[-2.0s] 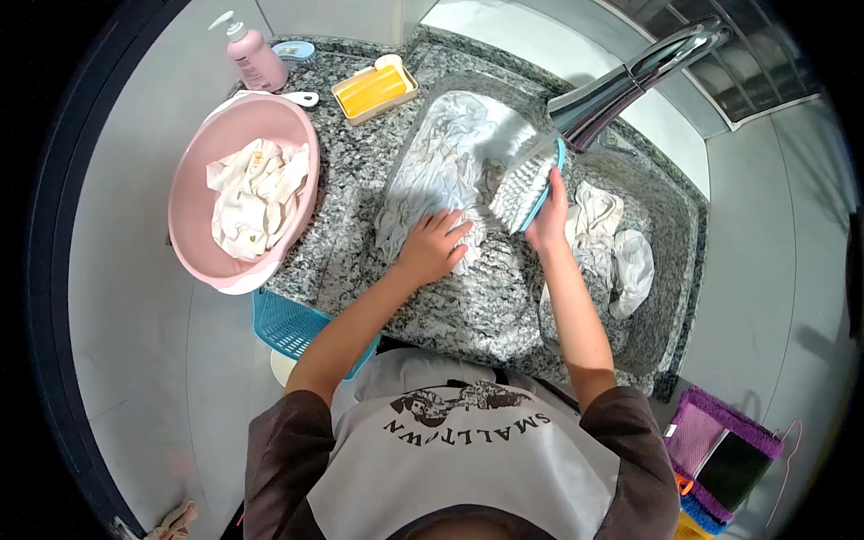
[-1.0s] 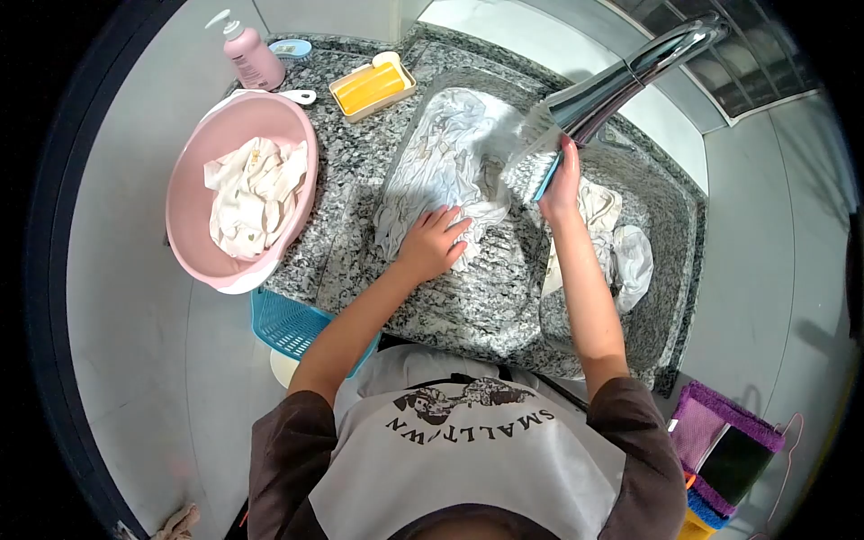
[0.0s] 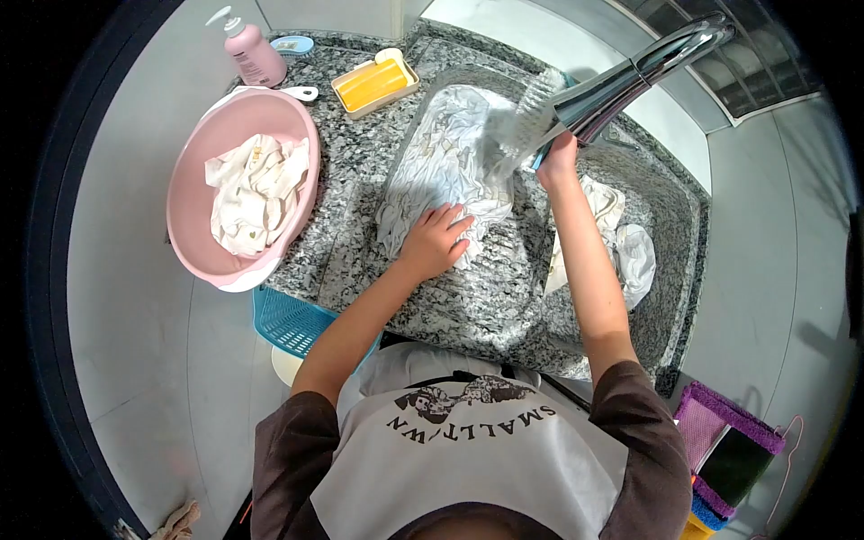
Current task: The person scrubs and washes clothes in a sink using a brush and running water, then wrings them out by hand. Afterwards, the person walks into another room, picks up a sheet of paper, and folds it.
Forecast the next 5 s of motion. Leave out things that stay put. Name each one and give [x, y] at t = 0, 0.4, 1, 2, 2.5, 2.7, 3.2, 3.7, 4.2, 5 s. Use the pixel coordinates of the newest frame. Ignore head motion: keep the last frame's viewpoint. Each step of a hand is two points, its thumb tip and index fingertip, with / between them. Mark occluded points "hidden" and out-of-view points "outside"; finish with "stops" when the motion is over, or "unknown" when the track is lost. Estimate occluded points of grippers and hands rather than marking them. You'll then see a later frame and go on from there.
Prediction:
blue scrub brush with white bristles: [535, 119] [530, 163] [521, 190] [535, 146] [496, 126] [486, 156] [558, 192] [588, 247] [587, 262] [598, 273]
wet pale printed garment: [443, 170] [443, 170] [443, 170] [443, 170] [443, 170] [443, 170] [465, 169] [475, 164] stops
left hand: [465, 241]/[472, 218] [466, 243]/[471, 222] [465, 242]/[471, 218] [465, 242]/[470, 219] [464, 241]/[470, 218] [468, 239]/[472, 215] [496, 237]/[508, 219] [516, 195]/[521, 172] [487, 214]/[496, 189] [499, 182]/[496, 169]
right hand: [564, 109]/[545, 99] [557, 139]/[533, 128] [542, 165]/[516, 157] [555, 123]/[530, 117] [481, 133]/[497, 116] [467, 169]/[481, 156] [541, 190]/[554, 179] [582, 242]/[584, 232] [582, 258]/[583, 248] [594, 268]/[592, 258]

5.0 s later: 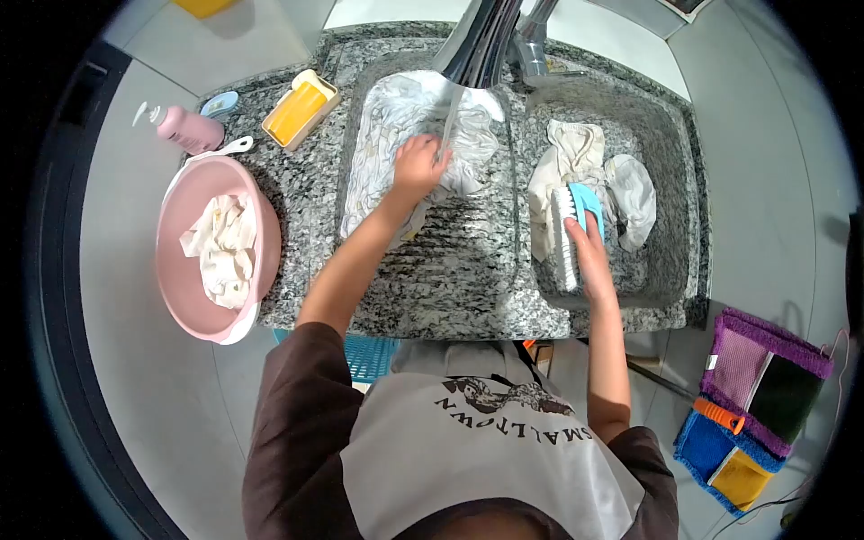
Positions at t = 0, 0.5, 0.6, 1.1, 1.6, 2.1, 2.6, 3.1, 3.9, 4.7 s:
blue scrub brush with white bristles: [578, 220] [559, 210] [560, 205] [551, 211] [555, 220] [572, 228] [572, 225] [574, 219] [560, 210] [583, 222]
wet pale printed garment: [412, 146] [425, 192] [425, 192] [425, 192] [425, 192] [425, 192] [425, 192] [425, 192] [415, 147] [445, 144]
chrome pull-out faucet head: [478, 40] [478, 40] [478, 40] [468, 79] [397, 247] [456, 256] [472, 120] [476, 58] [478, 37] [478, 37]
left hand: [450, 158]/[445, 145] [436, 69]/[443, 98] outside/[439, 0] [502, 37]/[475, 7] [410, 231]/[400, 208] [470, 235]/[462, 220] [496, 90]/[469, 58] [528, 1]/outside [473, 180]/[466, 151] [476, 172]/[471, 156]
right hand: [568, 217]/[568, 205] [554, 207]/[550, 192] [554, 201]/[550, 187] [546, 207]/[547, 195] [551, 217]/[546, 202] [570, 222]/[563, 208] [568, 221]/[562, 204] [570, 217]/[564, 201] [553, 209]/[558, 196] [577, 219]/[579, 211]

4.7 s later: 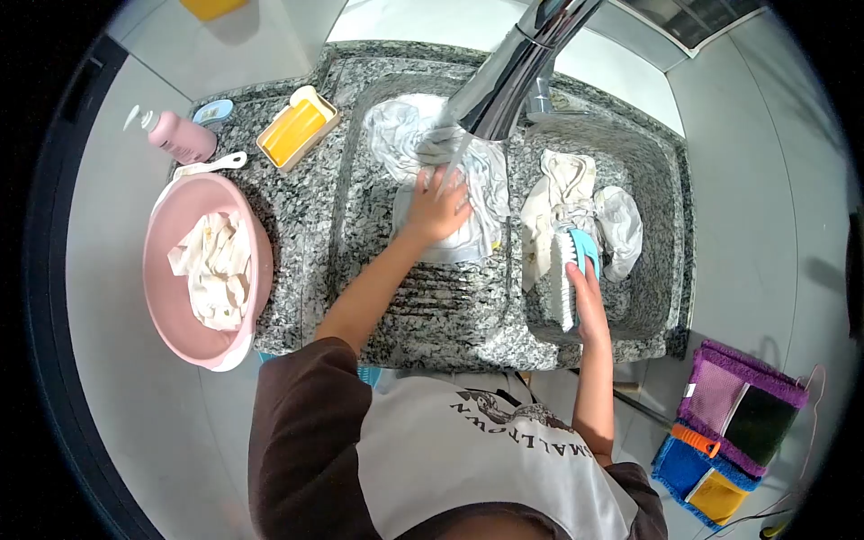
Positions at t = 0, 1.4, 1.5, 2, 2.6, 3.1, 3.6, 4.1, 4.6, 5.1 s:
blue scrub brush with white bristles: [575, 263] [396, 171] [393, 188] [450, 163] [490, 266] [486, 217] [421, 223] [417, 240] [405, 170] [492, 172]
wet pale printed garment: [443, 175] [430, 220] [427, 222] [420, 210] [408, 203] [403, 207] [400, 216] [401, 212] [402, 230] [416, 226]
left hand: [471, 204]/[466, 186] [438, 299]/[432, 273] [435, 301]/[432, 276] [425, 261]/[417, 235] [465, 252]/[472, 223] [459, 275]/[459, 246] [439, 313]/[437, 296] [441, 329]/[441, 312] [443, 338]/[448, 319] [454, 216]/[434, 186]
right hand: [570, 262]/[571, 250] [385, 194]/[376, 162] [385, 209]/[376, 172] [429, 181]/[437, 149] [488, 249]/[486, 248] [460, 236]/[477, 198] [410, 240]/[408, 202] [408, 245]/[410, 208] [383, 195]/[389, 176] [465, 190]/[484, 161]

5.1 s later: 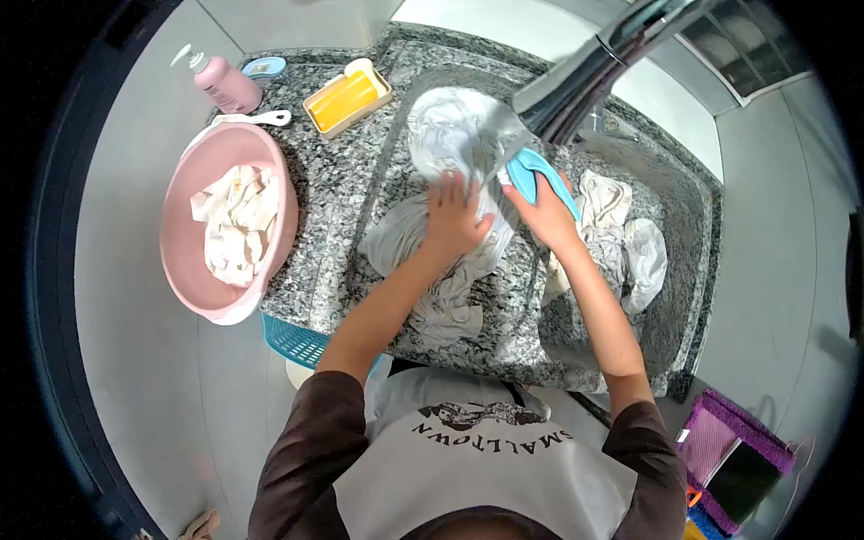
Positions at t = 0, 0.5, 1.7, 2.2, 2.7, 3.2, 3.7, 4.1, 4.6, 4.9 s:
blue scrub brush with white bristles: [536, 180] [550, 198] [460, 162] [480, 121] [618, 142] [614, 142] [611, 145] [600, 141] [600, 141] [548, 204]
wet pale printed garment: [448, 219] [461, 249] [449, 266] [444, 266] [460, 254] [469, 225] [466, 223] [465, 214] [466, 212] [456, 193]
left hand: [488, 216]/[474, 182] [493, 218]/[490, 185] [446, 301]/[431, 297] [446, 319]/[444, 296] [493, 205]/[492, 174] [494, 198]/[492, 176] [489, 203]/[491, 179] [478, 237]/[482, 209] [476, 240]/[484, 212] [462, 186]/[454, 162]
right hand: [506, 192]/[529, 167] [522, 212]/[546, 191] [434, 181]/[441, 157] [453, 138]/[474, 112] [594, 151]/[615, 114] [587, 148]/[610, 111] [583, 152]/[607, 115] [572, 150]/[590, 111] [573, 153]/[588, 113] [519, 212]/[545, 174]

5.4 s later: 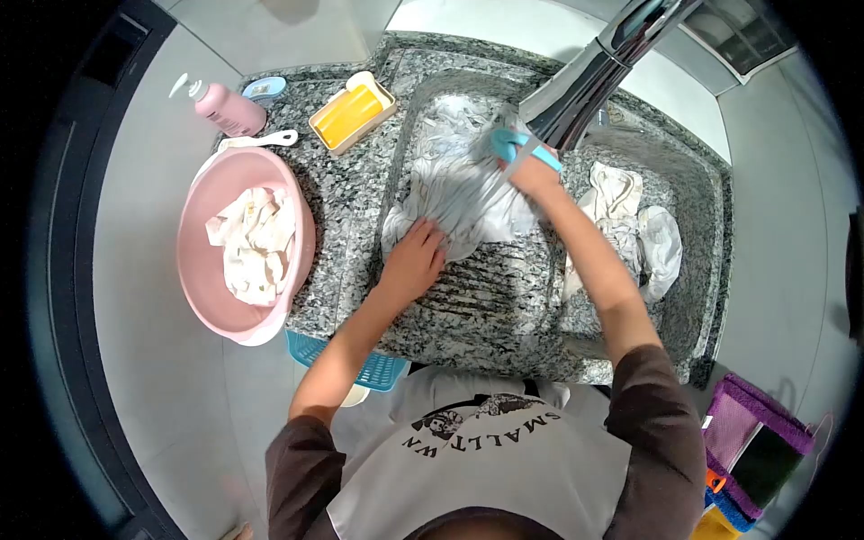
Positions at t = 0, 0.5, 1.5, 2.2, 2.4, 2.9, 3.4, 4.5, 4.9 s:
blue scrub brush with white bristles: [522, 148] [586, 202] [511, 203] [479, 166] [459, 210] [520, 171] [482, 189] [548, 180] [491, 187]
wet pale printed garment: [459, 189] [476, 185] [484, 179] [469, 208] [473, 191] [471, 204] [458, 182] [448, 192] [449, 193]
left hand: [439, 251]/[442, 233] [548, 220]/[547, 195] [451, 273]/[471, 252] [438, 317]/[444, 299] [448, 333]/[454, 318] [464, 203]/[450, 174] [425, 280]/[420, 246] [502, 243]/[507, 222] [439, 272]/[454, 262]
right hand: [502, 160]/[507, 144] [564, 211]/[580, 196] [484, 214]/[503, 186] [466, 183]/[462, 159] [456, 234]/[448, 201] [493, 180]/[514, 164] [463, 200]/[476, 174] [518, 190]/[540, 167] [467, 197]/[478, 174]

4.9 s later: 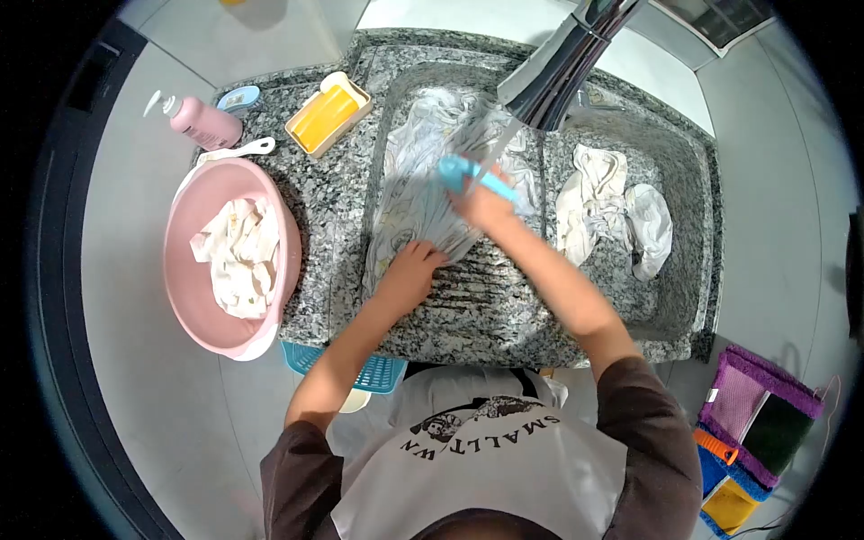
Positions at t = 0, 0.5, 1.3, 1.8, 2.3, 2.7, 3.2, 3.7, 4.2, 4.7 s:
blue scrub brush with white bristles: [474, 177] [504, 152] [473, 186] [486, 142] [537, 160] [467, 189] [482, 140] [502, 217] [446, 149] [443, 236]
wet pale printed garment: [432, 186] [440, 189] [434, 214] [441, 217] [440, 221] [447, 220] [450, 224] [454, 226] [463, 242] [464, 237]
left hand: [428, 268]/[443, 256] [421, 273]/[423, 261] [494, 323]/[502, 317] [507, 332]/[522, 320] [529, 238]/[520, 209] [470, 286]/[472, 261] [468, 319]/[458, 308] [460, 281]/[456, 250] [461, 302]/[458, 293] [459, 302]/[455, 293]
right hand: [451, 189]/[460, 165] [482, 165]/[500, 140] [455, 205]/[457, 167] [467, 165]/[475, 134] [509, 170]/[526, 151] [449, 204]/[451, 171] [466, 158]/[470, 130] [483, 242]/[494, 213] [425, 174]/[426, 144] [424, 235]/[423, 195]

